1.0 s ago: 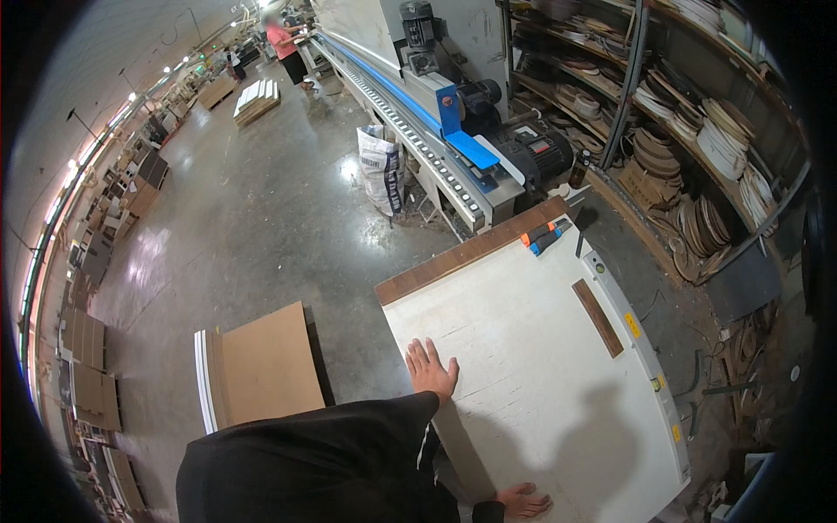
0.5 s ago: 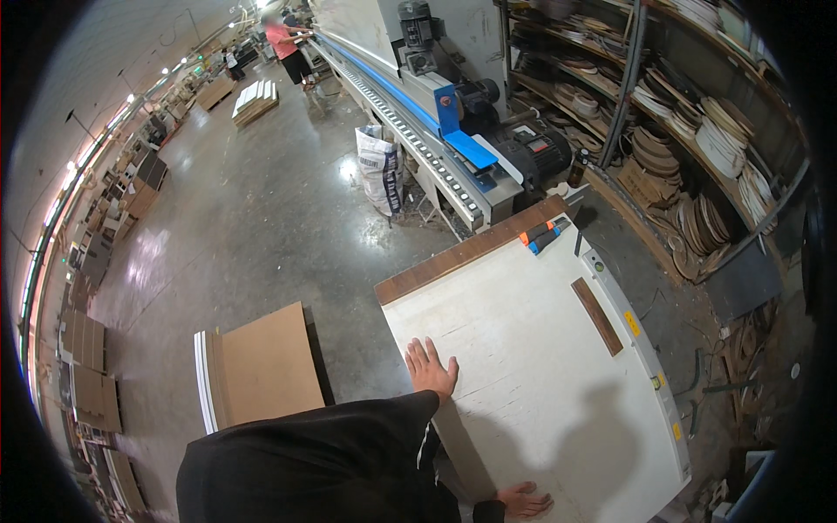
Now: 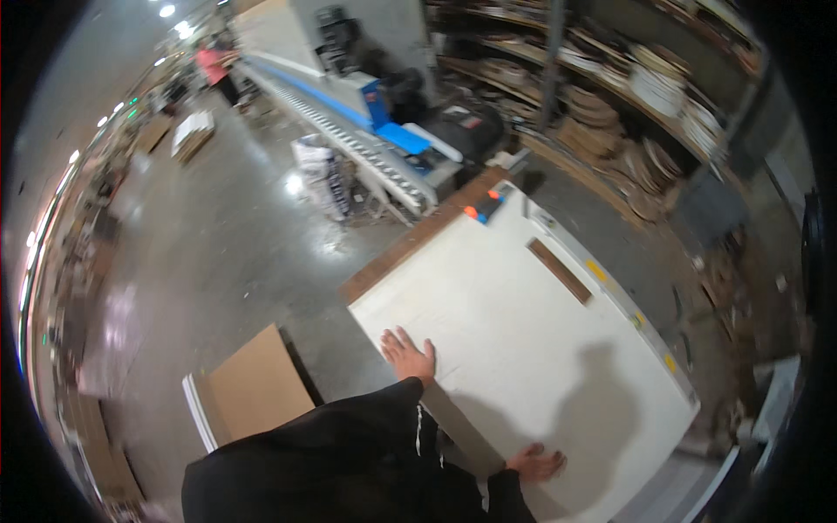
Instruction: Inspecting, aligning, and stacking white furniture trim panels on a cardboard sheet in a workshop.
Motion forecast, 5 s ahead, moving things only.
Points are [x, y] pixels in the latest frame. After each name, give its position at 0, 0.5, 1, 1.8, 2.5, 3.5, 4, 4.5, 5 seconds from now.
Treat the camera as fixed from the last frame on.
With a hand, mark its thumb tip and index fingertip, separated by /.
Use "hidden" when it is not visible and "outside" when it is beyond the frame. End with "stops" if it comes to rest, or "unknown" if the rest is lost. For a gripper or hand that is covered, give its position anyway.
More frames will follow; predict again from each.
left hand: [426, 342]/[395, 329] [412, 332]/[388, 315] [534, 435]/[552, 400] [539, 464]/[553, 442] [493, 461]/[503, 445] [486, 469]/[499, 450] [470, 468]/[485, 452] [425, 440]/[432, 421] [346, 450]/[350, 448]
right hand: [541, 445]/[559, 449] [528, 428]/[553, 439] [531, 461]/[570, 440] unknown

